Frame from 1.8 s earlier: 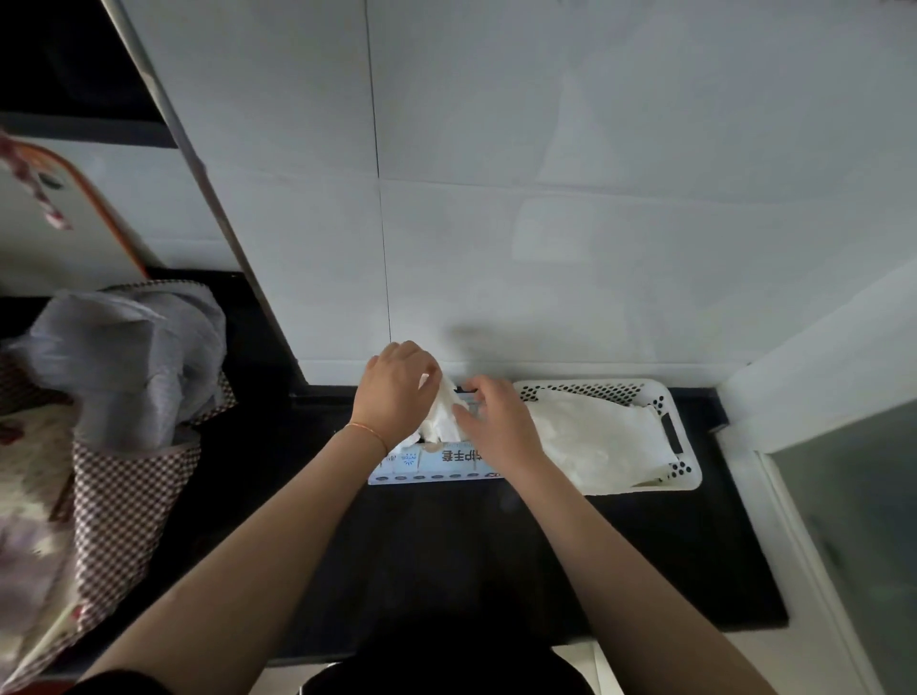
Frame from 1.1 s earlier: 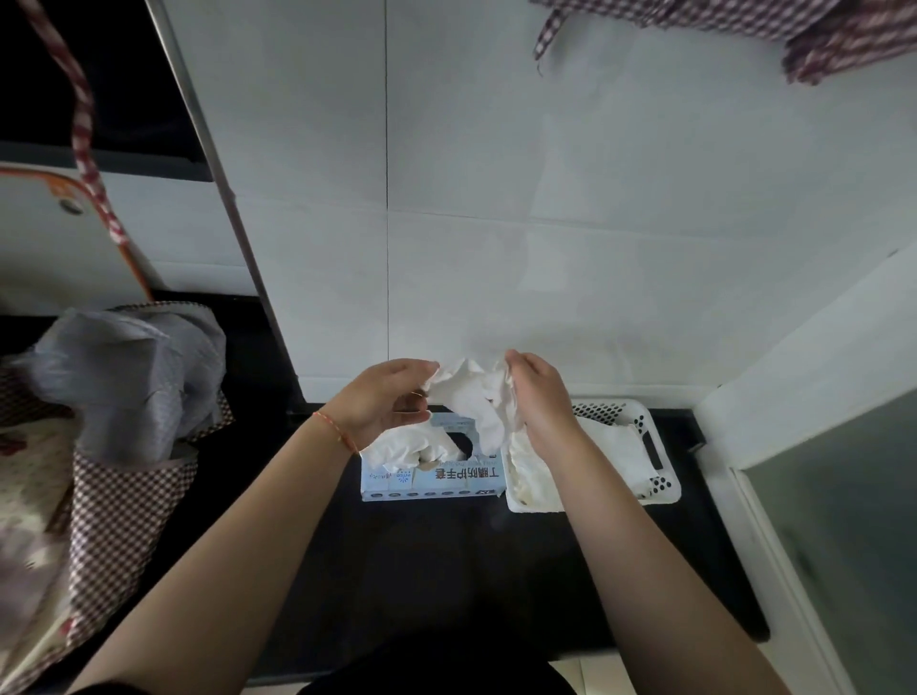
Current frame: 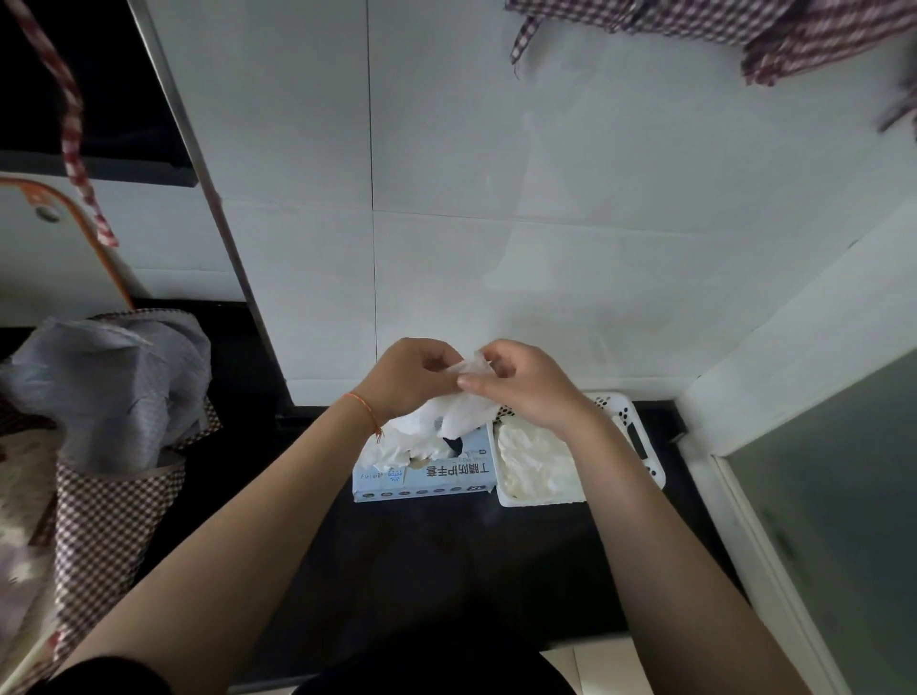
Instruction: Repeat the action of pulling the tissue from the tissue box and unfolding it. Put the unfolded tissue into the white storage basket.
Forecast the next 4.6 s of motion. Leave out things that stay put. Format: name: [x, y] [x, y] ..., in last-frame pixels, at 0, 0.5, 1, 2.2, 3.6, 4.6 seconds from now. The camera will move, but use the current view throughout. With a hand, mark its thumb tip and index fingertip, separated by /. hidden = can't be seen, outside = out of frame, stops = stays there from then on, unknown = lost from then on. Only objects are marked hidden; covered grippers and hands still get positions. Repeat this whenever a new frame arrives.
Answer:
white disposable glove: [450, 407] [526, 373] [581, 413] [622, 420] [566, 419] [566, 419]
white disposable glove: hidden hidden hidden [407, 435] [464, 378] [487, 380]
left hand: [467, 380]/[456, 384] [490, 396]/[468, 408] [515, 405]/[503, 418] [568, 435]/[544, 406] [445, 374]/[438, 387] [475, 394]/[481, 360]
right hand: [460, 374]/[469, 368] [562, 343]/[556, 351] [602, 402]/[596, 411] [611, 408]/[617, 415] [486, 363]/[488, 390] [510, 361]/[505, 373]

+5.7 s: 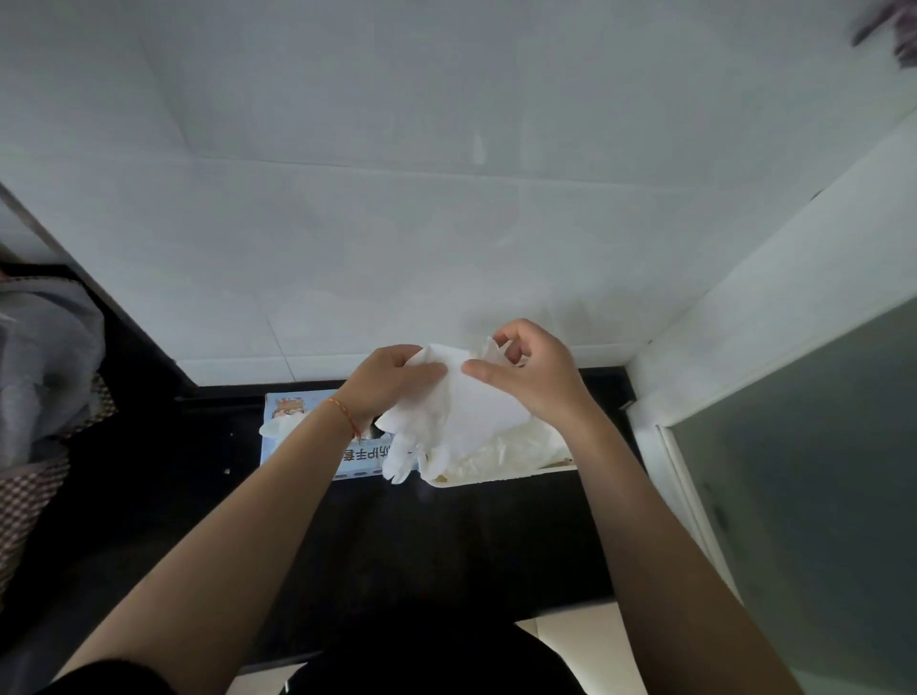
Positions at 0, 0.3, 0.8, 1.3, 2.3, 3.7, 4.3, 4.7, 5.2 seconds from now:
white disposable glove: [449, 408] [504, 400] [556, 405] [553, 405] [414, 447] [414, 447] [414, 447] [414, 447] hidden
white disposable glove: hidden hidden hidden hidden [352, 428] [365, 373] [402, 379] [446, 369] [480, 433]
left hand: [442, 367]/[430, 386] [458, 372]/[452, 383] [512, 424]/[500, 389] [502, 467]/[493, 392] [323, 414]/[313, 418] [289, 326]/[296, 333] [354, 349]/[336, 352] [402, 394]/[369, 405] [457, 396]/[450, 404]
right hand: [466, 361]/[491, 348] [514, 372]/[518, 383] [555, 386]/[556, 394] [562, 419]/[563, 384] [376, 403]/[387, 421] [356, 332]/[352, 344] [339, 326]/[360, 340] [464, 323]/[472, 331] [538, 392]/[546, 384]

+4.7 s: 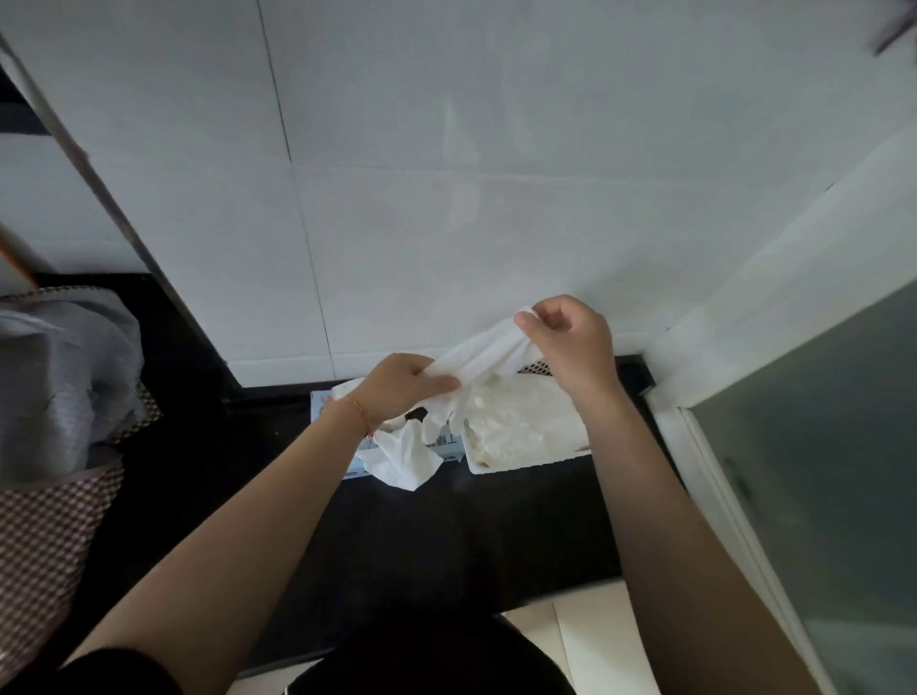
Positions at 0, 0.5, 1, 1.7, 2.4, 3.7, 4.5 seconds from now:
white disposable glove: [476, 363] [514, 420] [538, 424] [521, 429] [531, 427] stops
white disposable glove: [401, 457] [401, 457] [401, 457] [401, 457] [424, 464] [437, 399] [504, 366]
left hand: [457, 383]/[427, 396] [499, 386]/[491, 394] [543, 387]/[530, 371] [546, 455]/[531, 387] [449, 409]/[432, 421] [421, 377]/[421, 337] [471, 378]/[456, 395]
right hand: [520, 314]/[526, 321] [575, 379]/[579, 371] [599, 380]/[597, 369] [592, 426]/[586, 411] [483, 397]/[480, 403] [444, 350]/[437, 346] [540, 331]/[541, 336]

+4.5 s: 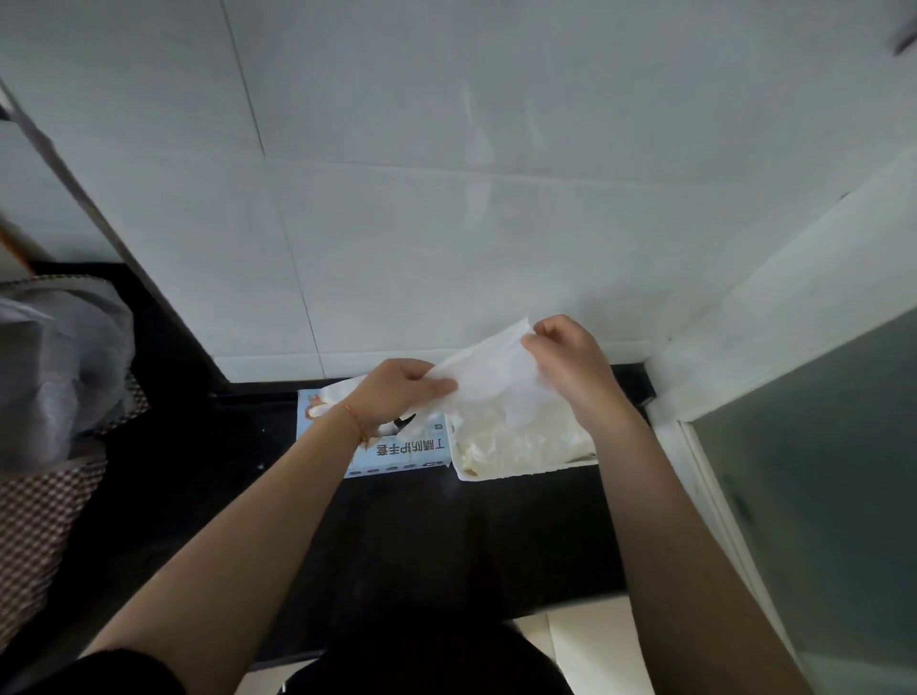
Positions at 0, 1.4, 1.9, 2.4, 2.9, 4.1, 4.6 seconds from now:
white disposable glove: [487, 373] [558, 416] [525, 424] stops
white disposable glove: [338, 397] [338, 397] [338, 397] [367, 405] [385, 386] [360, 401] [395, 393]
left hand: [456, 383]/[440, 399] [530, 463]/[527, 389] [464, 396]/[457, 381] [348, 395]/[340, 414] [368, 379]/[379, 346] [358, 344]/[364, 318] [340, 348]/[372, 320]
right hand: [529, 337]/[529, 342] [592, 425]/[589, 392] [525, 380]/[531, 387] [431, 401]/[439, 414] [394, 378]/[402, 349] [422, 350]/[425, 334] [402, 344]/[395, 341]

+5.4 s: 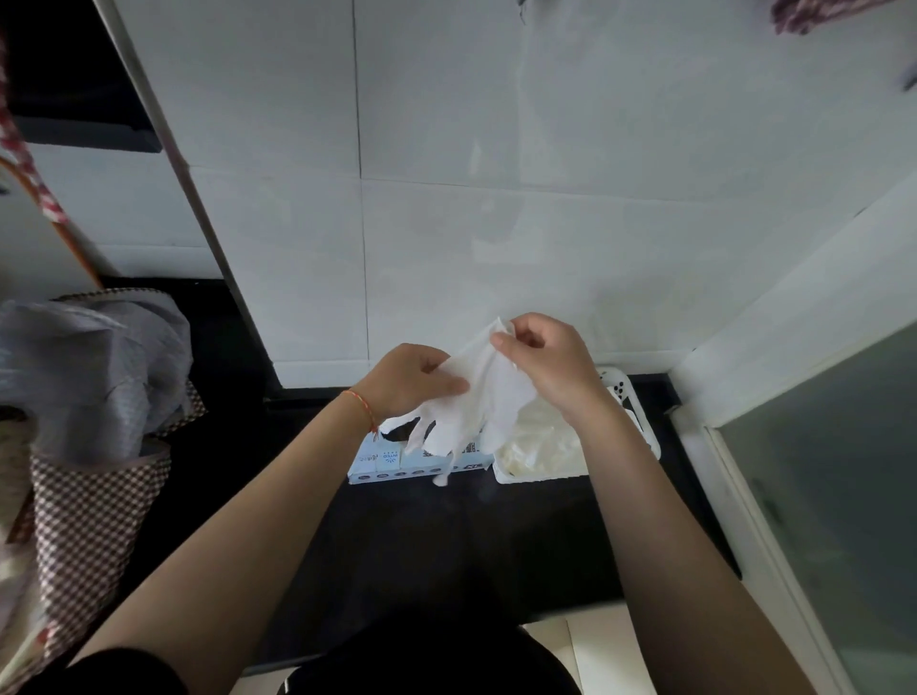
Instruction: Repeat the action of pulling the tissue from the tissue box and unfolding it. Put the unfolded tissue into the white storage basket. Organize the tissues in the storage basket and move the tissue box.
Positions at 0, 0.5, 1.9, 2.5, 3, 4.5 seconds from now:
white disposable glove: [470, 398] [547, 397] [570, 424] stops
light blue glove box: [415, 447] [415, 447] [415, 447] [415, 447] [423, 464] [413, 420]
left hand: [464, 382]/[453, 390] [523, 380]/[513, 389] [593, 451]/[564, 397] [584, 453]/[555, 402] [409, 445]/[389, 412] [364, 422]/[369, 395]
right hand: [495, 337]/[501, 348] [602, 347]/[599, 364] [579, 413]/[572, 397] [586, 429]/[590, 408] [478, 448]/[478, 462] [438, 458]/[444, 421]

